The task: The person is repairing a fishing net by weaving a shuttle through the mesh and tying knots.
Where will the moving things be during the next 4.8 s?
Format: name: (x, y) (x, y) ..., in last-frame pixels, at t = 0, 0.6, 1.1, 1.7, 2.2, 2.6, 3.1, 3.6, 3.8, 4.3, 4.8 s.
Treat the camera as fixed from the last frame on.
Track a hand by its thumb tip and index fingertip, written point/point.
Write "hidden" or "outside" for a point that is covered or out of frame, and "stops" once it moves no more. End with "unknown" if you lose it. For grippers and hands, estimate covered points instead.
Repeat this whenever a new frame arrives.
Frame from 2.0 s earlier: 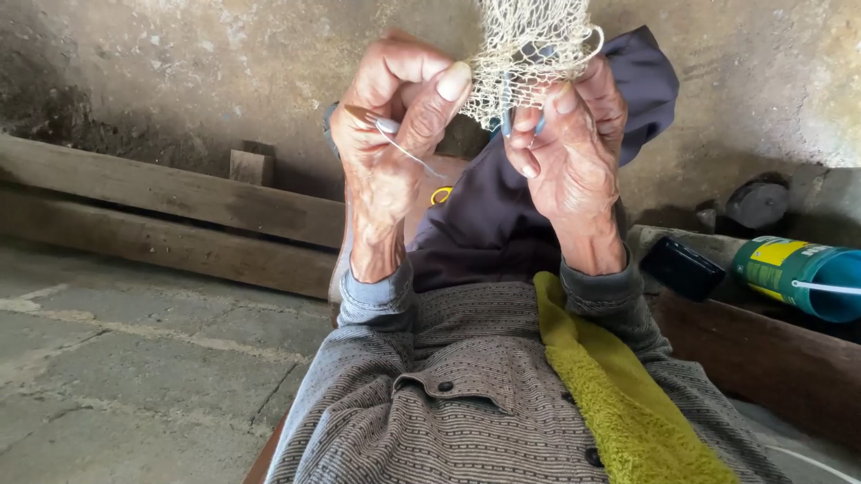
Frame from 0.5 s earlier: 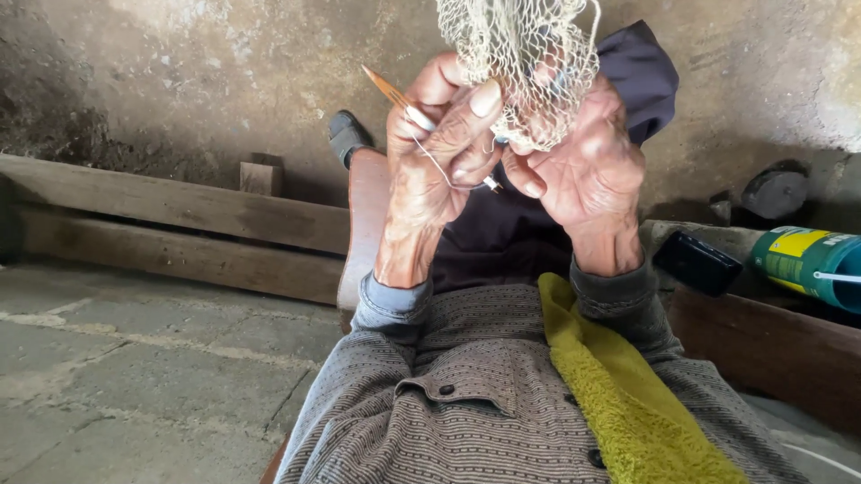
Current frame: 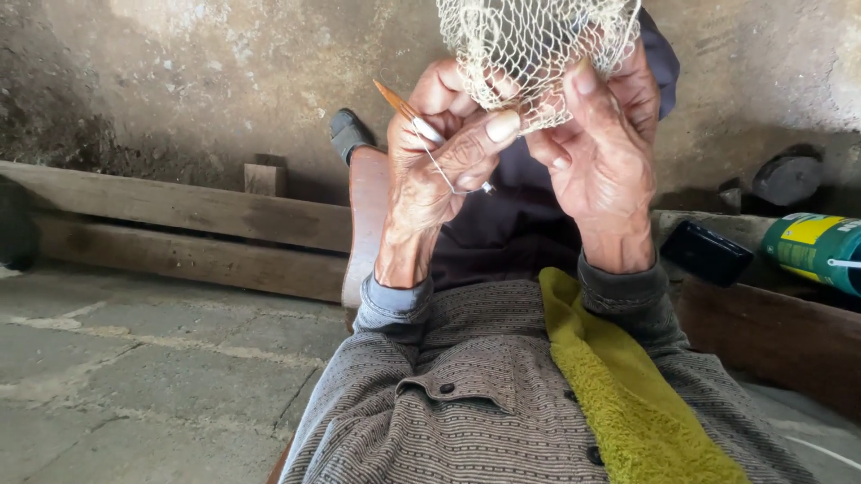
cream fishing net: (535, 54) (518, 51) (539, 52) (577, 37) (582, 35) (594, 42) (605, 30) (623, 22) (619, 25) (623, 34) (613, 50)
wooden netting shuttle with white twine: (420, 124) (420, 125) (438, 132) (410, 112) (442, 114) (441, 111) (465, 109) (475, 97) (482, 91) (495, 80) (492, 60)
left hand: (509, 121)/(498, 97) (522, 121)/(490, 98) (541, 140)/(512, 102) (466, 119)/(484, 71) (548, 87)/(553, 73) (546, 91)/(548, 24) (559, 83)/(570, 73) (467, 74)/(560, 67) (465, 84)/(552, 53) (517, 46)/(575, 31) (575, 29)/(583, 13)
right hand: (581, 77)/(587, 42) (558, 130)/(628, 23) (577, 69)/(612, 24) (593, 65)/outside (583, 77)/(598, 35) (581, 76)/(609, 25) (586, 74)/(631, 26) (603, 62)/(623, 20) (609, 58)/(625, 7) (541, 94)/(632, 9) (547, 126)/(627, 13)

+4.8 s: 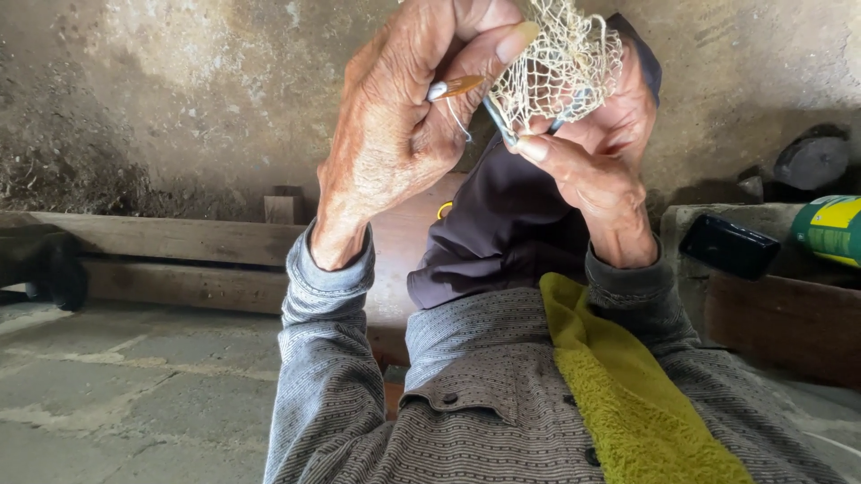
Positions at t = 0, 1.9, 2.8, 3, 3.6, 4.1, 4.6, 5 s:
cream fishing net: (558, 67) (554, 36) (632, 11) (647, 6) outside outside (557, 1) (508, 0)
wooden netting shuttle with white twine: (451, 87) hidden hidden (400, 229) stops
left hand: (501, 58)/(512, 42) (413, 204)/(414, 204) (404, 203)/(403, 204) (383, 183)/(387, 187) outside outside (353, 1)/outside (333, 13)/outside
right hand: (519, 139)/(576, 29) (587, 78)/(592, 68) (691, 46)/(694, 74) (718, 41)/(712, 42) (789, 1)/(795, 26) (789, 2)/(797, 18) (773, 23)/(760, 38) (637, 44)/(634, 9)

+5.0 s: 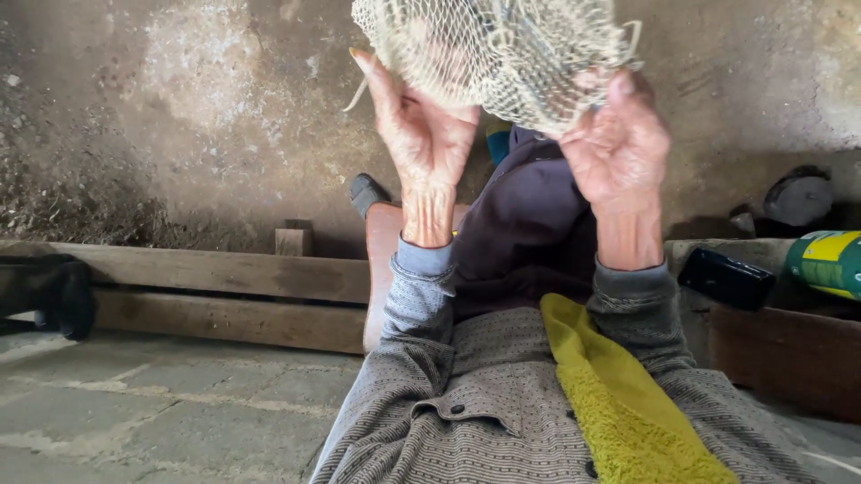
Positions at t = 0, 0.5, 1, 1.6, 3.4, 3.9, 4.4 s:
cream fishing net: (504, 56) (370, 79) (237, 120) (247, 88) outside outside outside
left hand: (361, 66)/(410, 10) (387, 141)/(337, 107) (221, 296)/(232, 197) (212, 206)/(206, 158) (159, 32)/outside (168, 33)/outside (195, 31)/(190, 10)
right hand: (611, 90)/(606, 63) (415, 197)/(412, 192) (420, 11)/outside (470, 24)/(457, 11) unknown

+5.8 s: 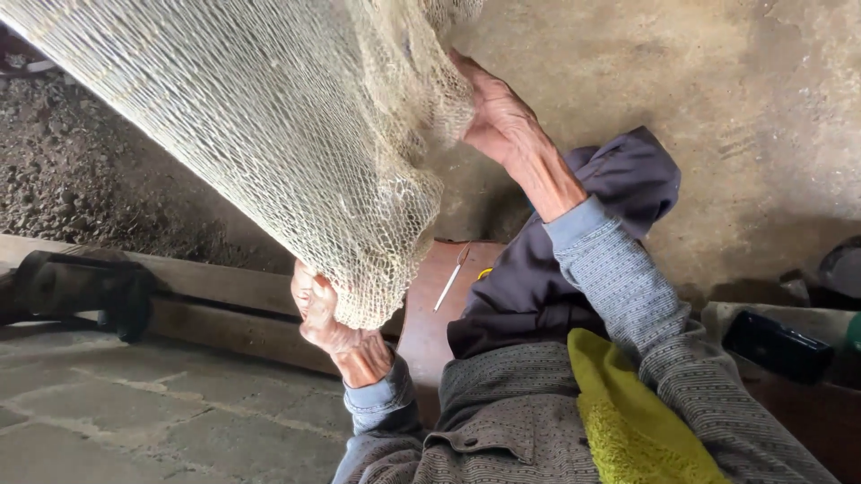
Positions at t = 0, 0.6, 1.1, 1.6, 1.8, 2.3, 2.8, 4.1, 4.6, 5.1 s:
cream fishing net: (309, 128) (296, 156) (397, 86) (431, 71) (440, 73) (452, 82) (484, 76) (509, 82) stops
left hand: (324, 282)/(317, 236) (282, 280)/(283, 243) (227, 150)/(235, 160) (252, 125)/(257, 137) (266, 129)/(270, 141) (293, 132)/(300, 150) (341, 122)/(339, 127) (396, 138)/(391, 131) stops
right hand: (451, 57)/(446, 54) (454, 98)/(449, 89) (718, 18)/outside (791, 6)/outside (806, 5)/outside (810, 21)/outside (790, 16)/outside (688, 62)/(709, 43) (690, 62)/(712, 53) (691, 62)/(718, 45)

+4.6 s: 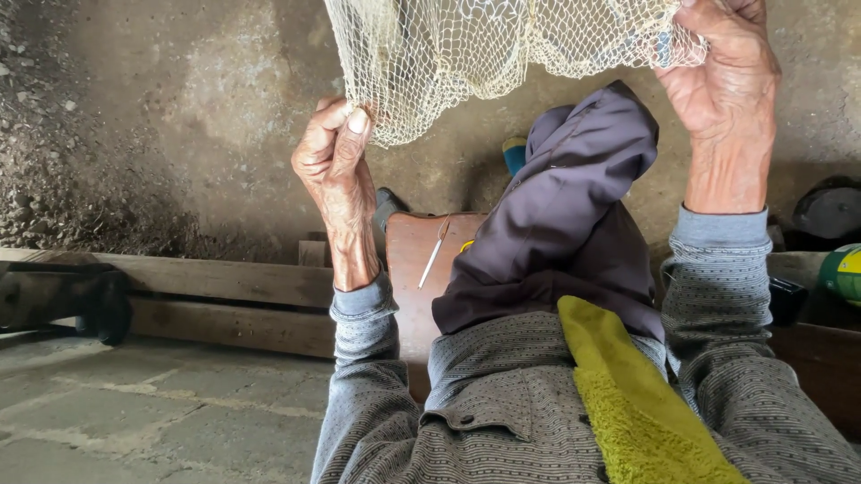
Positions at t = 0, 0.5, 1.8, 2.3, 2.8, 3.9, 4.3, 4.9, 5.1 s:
cream fishing net: (484, 47) (483, 42) (484, 44) (483, 48) (479, 41) (484, 74) (454, 124) (465, 90) (497, 74)
left hand: (361, 121)/(356, 106) (356, 119)/(351, 105) (327, 119)/(330, 110) (313, 121)/(316, 113) (326, 121)/(330, 112) (431, 122)/(429, 106) (450, 172)/(439, 161) (402, 176)/(388, 171) (347, 169)/(334, 162)

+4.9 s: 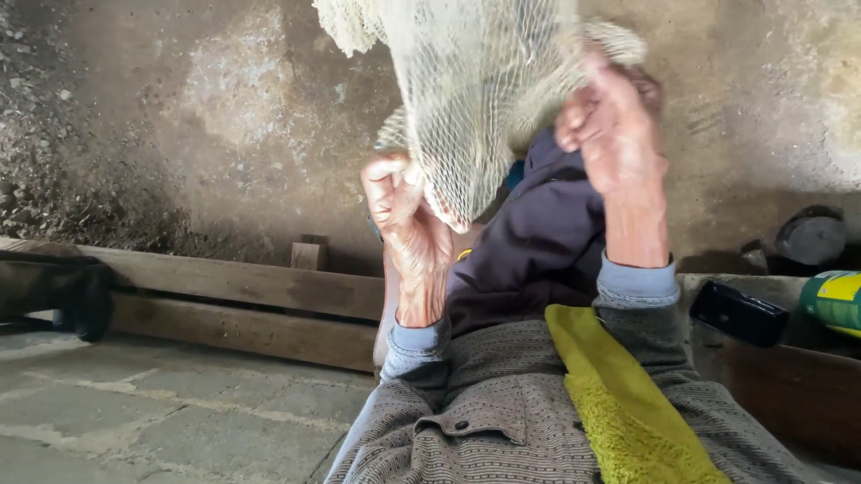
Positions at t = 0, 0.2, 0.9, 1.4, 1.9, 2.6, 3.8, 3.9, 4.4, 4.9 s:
cream fishing net: (478, 94) (510, 80) (565, 57) (559, 61) (552, 61) (535, 54) (545, 51) (546, 50) (545, 53) (538, 58)
left hand: (412, 173)/(398, 167) (359, 163)/(345, 156) (367, 149)/(354, 139) (364, 147)/(355, 139) (371, 141)/(360, 134) (374, 137)/(364, 129) stops
right hand: (594, 65)/(580, 90) (739, 45)/(730, 21) (800, 55)/(815, 33) (793, 62)/(808, 35) (783, 67)/(799, 38) (767, 70)/(786, 32) (748, 71)/(759, 40) stops

